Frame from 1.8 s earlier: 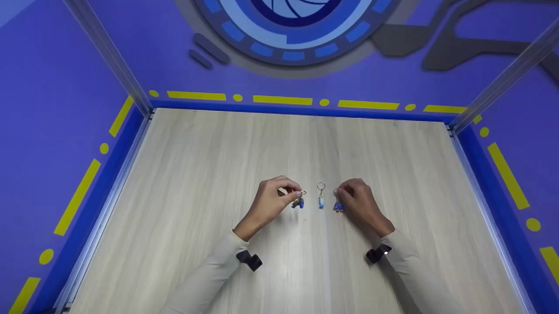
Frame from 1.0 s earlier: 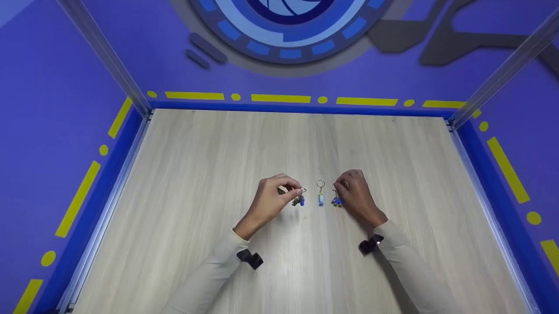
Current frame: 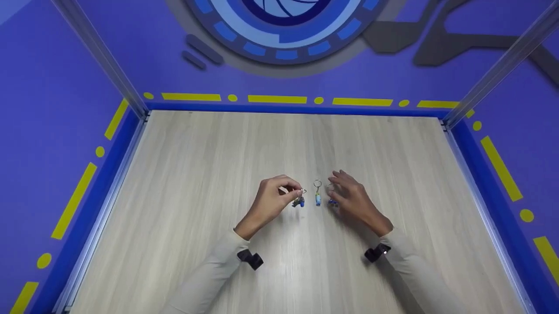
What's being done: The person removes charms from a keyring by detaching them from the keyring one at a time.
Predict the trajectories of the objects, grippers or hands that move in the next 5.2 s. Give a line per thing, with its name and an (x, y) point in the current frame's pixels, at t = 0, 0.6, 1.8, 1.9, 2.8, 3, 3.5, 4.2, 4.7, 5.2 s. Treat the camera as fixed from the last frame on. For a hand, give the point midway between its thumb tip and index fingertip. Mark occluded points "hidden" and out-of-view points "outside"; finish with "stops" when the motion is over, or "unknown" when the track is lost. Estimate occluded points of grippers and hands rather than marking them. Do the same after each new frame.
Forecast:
right hand: (331, 189) (314, 203) (311, 208) (312, 207) (314, 200) (315, 198) (318, 196) stops

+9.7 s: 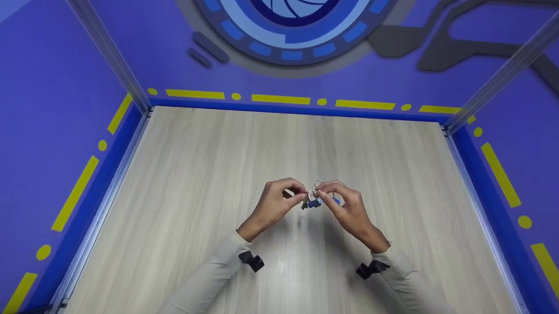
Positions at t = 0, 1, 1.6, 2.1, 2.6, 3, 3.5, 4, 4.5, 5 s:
blue animal charm: (312, 204) (316, 202) (315, 204) (315, 202) (315, 204) (315, 205) (311, 203) (310, 204) (307, 207) (301, 210)
right hand: (322, 199) (322, 197) (321, 199) (323, 197) (323, 196) (321, 198) (321, 199) (321, 201) (319, 203) (310, 206)

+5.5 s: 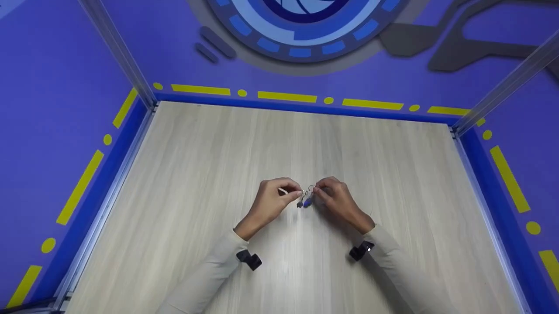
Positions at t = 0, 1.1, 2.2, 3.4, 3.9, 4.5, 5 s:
dark gray figure charm: (300, 203) (303, 202) (308, 206) (312, 204) (312, 203) (317, 202) (317, 206)

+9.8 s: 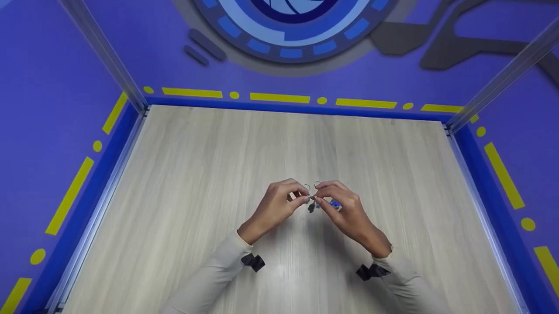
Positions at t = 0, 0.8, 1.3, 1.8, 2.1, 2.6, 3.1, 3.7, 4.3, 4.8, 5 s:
metal keyring with clasps: (310, 198) (309, 198) (310, 200) (311, 200) (311, 202) (308, 202) (310, 203) (305, 202) (293, 206) (286, 211) (283, 211)
dark gray figure charm: (311, 208) (313, 209) (311, 209) (313, 207) (312, 212) (314, 209) (312, 209) (310, 213) (308, 214) (294, 205) (293, 203)
left hand: (312, 201) (312, 200) (312, 202) (312, 204) (312, 204) (313, 203) (313, 205) (309, 203) (296, 206) (289, 211) (286, 211)
right hand: (318, 203) (321, 201) (319, 202) (319, 203) (319, 203) (321, 204) (319, 205) (321, 206) (315, 212) (300, 199) (300, 193)

